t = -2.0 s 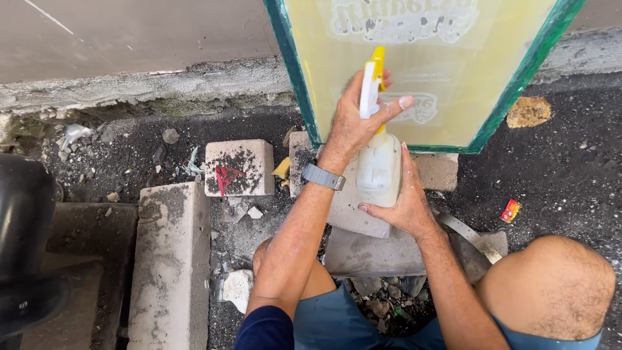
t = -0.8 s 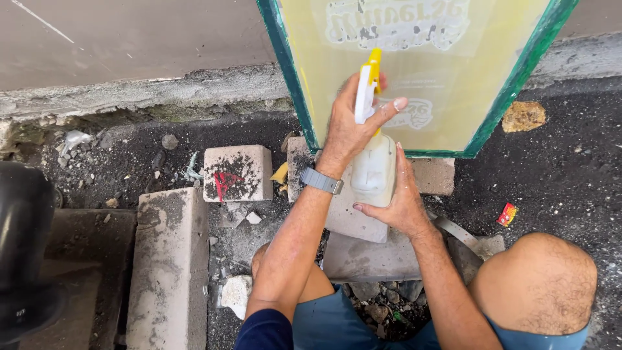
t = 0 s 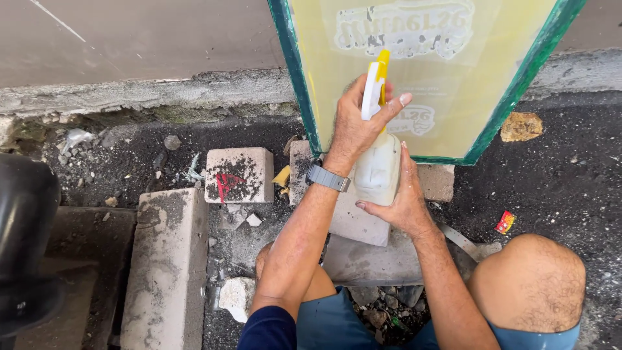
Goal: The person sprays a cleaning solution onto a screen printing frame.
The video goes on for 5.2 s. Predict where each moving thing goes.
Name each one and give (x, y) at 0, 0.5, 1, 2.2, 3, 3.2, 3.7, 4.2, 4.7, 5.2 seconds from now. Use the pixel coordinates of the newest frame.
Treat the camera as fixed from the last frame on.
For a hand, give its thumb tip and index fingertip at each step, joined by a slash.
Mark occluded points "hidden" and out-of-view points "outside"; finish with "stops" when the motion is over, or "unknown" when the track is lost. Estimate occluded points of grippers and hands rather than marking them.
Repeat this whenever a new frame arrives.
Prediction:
white spray bottle with yellow nozzle: (378, 141) (382, 138) (385, 136) (396, 135) (399, 136) (401, 134) (401, 132) (403, 134) (406, 134) (412, 143)
left hand: (407, 100)/(389, 88) (414, 97)/(398, 78) (418, 97)/(402, 81) (438, 92)/(415, 87) (441, 96)/(419, 89) (442, 93)/(419, 91) (439, 88)/(417, 87) (443, 91)/(423, 82) (458, 91)/(430, 70) (464, 140)/(427, 63)
right hand: (358, 207)/(406, 144) (361, 203)/(412, 141) (361, 203)/(414, 142) (367, 201)/(425, 141) (369, 201)/(424, 141) (371, 200)/(426, 140) (371, 199)/(428, 139) (374, 201)/(430, 140) (374, 199)/(431, 141) (394, 130)/(432, 78)

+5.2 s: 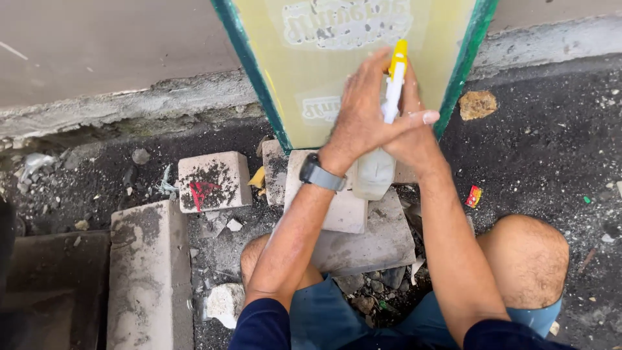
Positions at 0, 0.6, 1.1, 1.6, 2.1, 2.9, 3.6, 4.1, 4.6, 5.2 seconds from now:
white spray bottle with yellow nozzle: (383, 131) (387, 119) (387, 113) (385, 113) (384, 113) (383, 112) (379, 114) (374, 115) (372, 120) (370, 120)
left hand: (431, 122)/(387, 51) (406, 184)/(364, 116) (412, 176)/(369, 111) (410, 173)/(366, 108) (411, 173)/(364, 108) (410, 176)/(364, 108) (409, 177)/(361, 113) (406, 175)/(356, 112) stops
right hand: (364, 121)/(394, 66) (363, 76)/(377, 74) (360, 69)/(373, 68) (355, 68)/(369, 63) (349, 70)/(364, 61) (355, 65)/(371, 67) (348, 76)/(362, 73) (340, 80)/(354, 75) (336, 79)/(353, 74) (333, 84)/(352, 76)

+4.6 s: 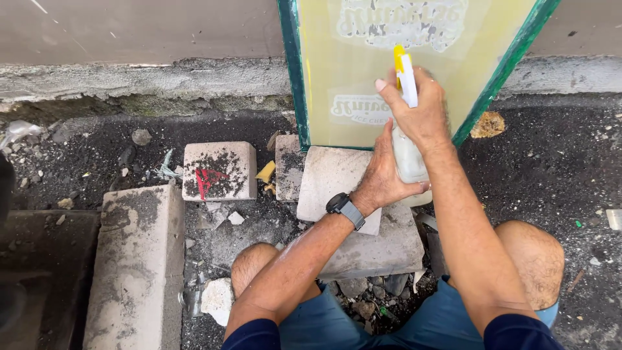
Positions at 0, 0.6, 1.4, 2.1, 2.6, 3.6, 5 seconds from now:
white spray bottle with yellow nozzle: (409, 124) (408, 124) (434, 114) (427, 104) (426, 101) (425, 100) (424, 92)
left hand: (429, 186)/(387, 118) (430, 186)/(389, 117) (433, 186)/(406, 103) (438, 175)/(399, 93) (438, 173)/(400, 92) (436, 173)/(400, 89) (435, 167)/(397, 84)
right hand: (384, 78)/(398, 77) (380, 83)/(398, 78) (414, 60)/(448, 34) (408, 44)/(428, 12) (410, 40)/(429, 9) (412, 32)/(433, 5) (410, 32)/(421, 39)

